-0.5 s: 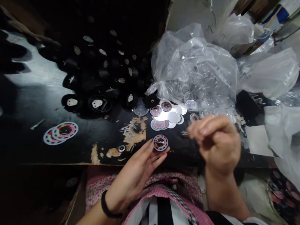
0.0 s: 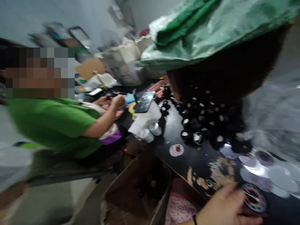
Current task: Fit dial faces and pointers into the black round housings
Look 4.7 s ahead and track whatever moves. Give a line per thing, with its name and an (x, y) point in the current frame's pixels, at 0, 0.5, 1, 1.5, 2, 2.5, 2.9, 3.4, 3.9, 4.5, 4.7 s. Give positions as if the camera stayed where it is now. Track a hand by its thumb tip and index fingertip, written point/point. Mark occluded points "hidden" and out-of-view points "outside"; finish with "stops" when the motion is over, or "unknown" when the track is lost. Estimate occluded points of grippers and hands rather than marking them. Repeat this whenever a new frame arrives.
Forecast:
black round housing with fitted dial: (254, 198) (241, 191) (237, 186) (238, 179) (236, 190) (161, 176) hidden hidden hidden hidden hidden
black round housing: (185, 135) (185, 135) (185, 135) (185, 135) (185, 135) (185, 135) (185, 134) (230, 181) (232, 185) (223, 175) (222, 176)
colorful printed dial face: hidden hidden hidden hidden hidden hidden hidden hidden (278, 174) (240, 187) (242, 195)
small white pointer: (253, 197) (244, 192) (237, 187) (237, 178) hidden hidden hidden hidden hidden hidden hidden
clear round plastic cover: hidden hidden (294, 149) (252, 178) hidden hidden hidden hidden hidden hidden hidden
left hand: (241, 189)/(250, 183) (243, 192)/(245, 180) (235, 181)/(229, 173) (228, 170)/(237, 175) (241, 195)/(237, 179) (169, 183)/(165, 167) (189, 137)/(186, 126) (230, 185)/(226, 169) (235, 188)/(232, 175) (221, 169)/(226, 167) (214, 165)/(227, 166)

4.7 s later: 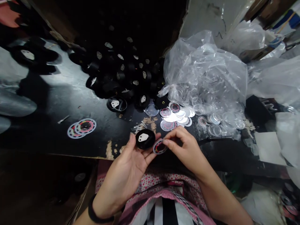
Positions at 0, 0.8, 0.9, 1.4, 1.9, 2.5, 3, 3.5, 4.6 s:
black round housing: (145, 139) (151, 138) (153, 138) (157, 142) (158, 142) (157, 141) (156, 143) (156, 143) (153, 141)
colorful printed dial face: (160, 146) (174, 136) (161, 139) (159, 144) (161, 144) (160, 143) (160, 145) (159, 145) (171, 138)
left hand: (136, 131)/(150, 127) (145, 134)/(152, 130) (147, 135)/(153, 130) (153, 143)/(157, 133) (152, 144)/(156, 134) (157, 145)/(158, 136) (160, 146)/(158, 140) (159, 146)/(157, 139) (152, 141)/(153, 133)
right hand: (165, 140)/(165, 141) (174, 131)/(175, 130) (167, 133)/(169, 133) (161, 138)/(165, 139) (162, 137)/(168, 138) (162, 137)/(167, 138) (161, 139)/(165, 139) (160, 138)/(165, 140) (171, 131)/(174, 132)

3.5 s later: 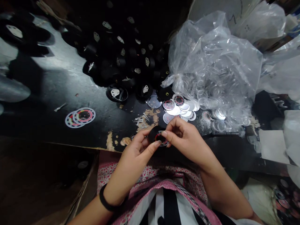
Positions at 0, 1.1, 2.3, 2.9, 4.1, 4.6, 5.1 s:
black round housing: (157, 136) (154, 134) (123, 141) (125, 127) (148, 132) (142, 132) (172, 138)
colorful printed dial face: (161, 138) (174, 131) (123, 142) (125, 127) (149, 135) (142, 132) (172, 138)
small white pointer: hidden hidden hidden (144, 125) (152, 136) (144, 132) (171, 137)
thin dark metal pressing tool: (225, 134) (225, 134) (225, 134) (225, 134) (225, 134) (218, 134) (181, 137)
left hand: (161, 139)/(159, 132) (154, 134)/(155, 126) (127, 142)/(125, 135) (125, 127)/(128, 122) (151, 136)/(149, 128) (146, 132)/(145, 127) (167, 135)/(173, 134)
right hand: (162, 132)/(168, 133) (174, 124)/(178, 125) (149, 128)/(147, 128) (144, 127)/(145, 128) (156, 134)/(160, 142) (223, 127)/(218, 134) (204, 131)/(200, 137)

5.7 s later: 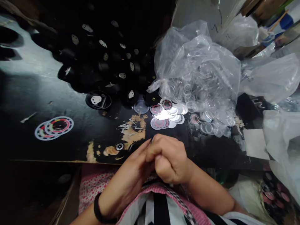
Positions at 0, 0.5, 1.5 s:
black round housing: (156, 144) (154, 144) (147, 139)
colorful printed dial face: (156, 144) (154, 144) (150, 145)
thin dark metal pressing tool: (152, 140) (220, 137) (224, 136)
left hand: (159, 147)/(160, 138) (147, 140)/(156, 139) (148, 142)/(145, 132)
right hand: (152, 155)/(150, 162) (230, 132)/(226, 132) (162, 133)/(159, 136)

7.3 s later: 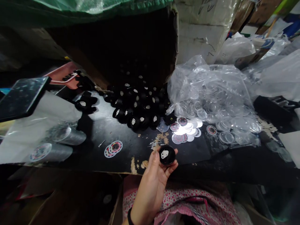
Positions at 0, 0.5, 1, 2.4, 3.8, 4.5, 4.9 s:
black round housing: (166, 155) (165, 154) (159, 153) (161, 150) (158, 163) (150, 152) (151, 155)
colorful printed dial face: hidden hidden hidden (176, 150) (160, 165) (149, 153) (151, 156)
left hand: (159, 150)/(163, 147) (158, 149)/(162, 148) (151, 146)/(159, 144) (156, 150)/(161, 142) (160, 165)/(160, 156) (150, 153)/(154, 148) (149, 154)/(151, 147)

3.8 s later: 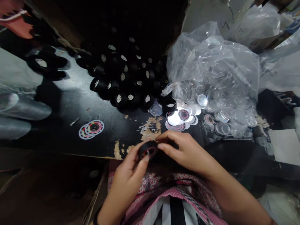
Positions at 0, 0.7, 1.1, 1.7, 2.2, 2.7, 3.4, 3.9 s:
black round housing: (148, 150) (139, 138) (139, 142) (151, 140) (154, 142) (152, 146) (174, 144) (180, 143)
colorful printed dial face: (150, 153) (138, 139) (139, 143) (152, 142) (155, 144) (154, 148) (174, 144) (180, 143)
small white pointer: hidden (153, 138) (158, 138) (154, 145) (157, 146) (156, 150) (174, 143) hidden
thin dark metal pressing tool: (230, 139) (230, 139) (230, 139) (230, 139) (230, 139) (230, 139) (230, 139) (183, 144)
left hand: (150, 153)/(151, 142) (138, 139)/(144, 133) (137, 141)/(140, 132) (153, 143)/(151, 131) (161, 147)/(156, 136) (161, 149)/(156, 141) (170, 140)/(176, 141) (178, 141)/(182, 141)
right hand: (159, 144)/(156, 142) (157, 137)/(157, 138) (160, 138)/(162, 142) (161, 145)/(160, 149) (162, 145)/(163, 151) (161, 147)/(166, 156) (256, 132)/(250, 128) (194, 143)/(191, 154)

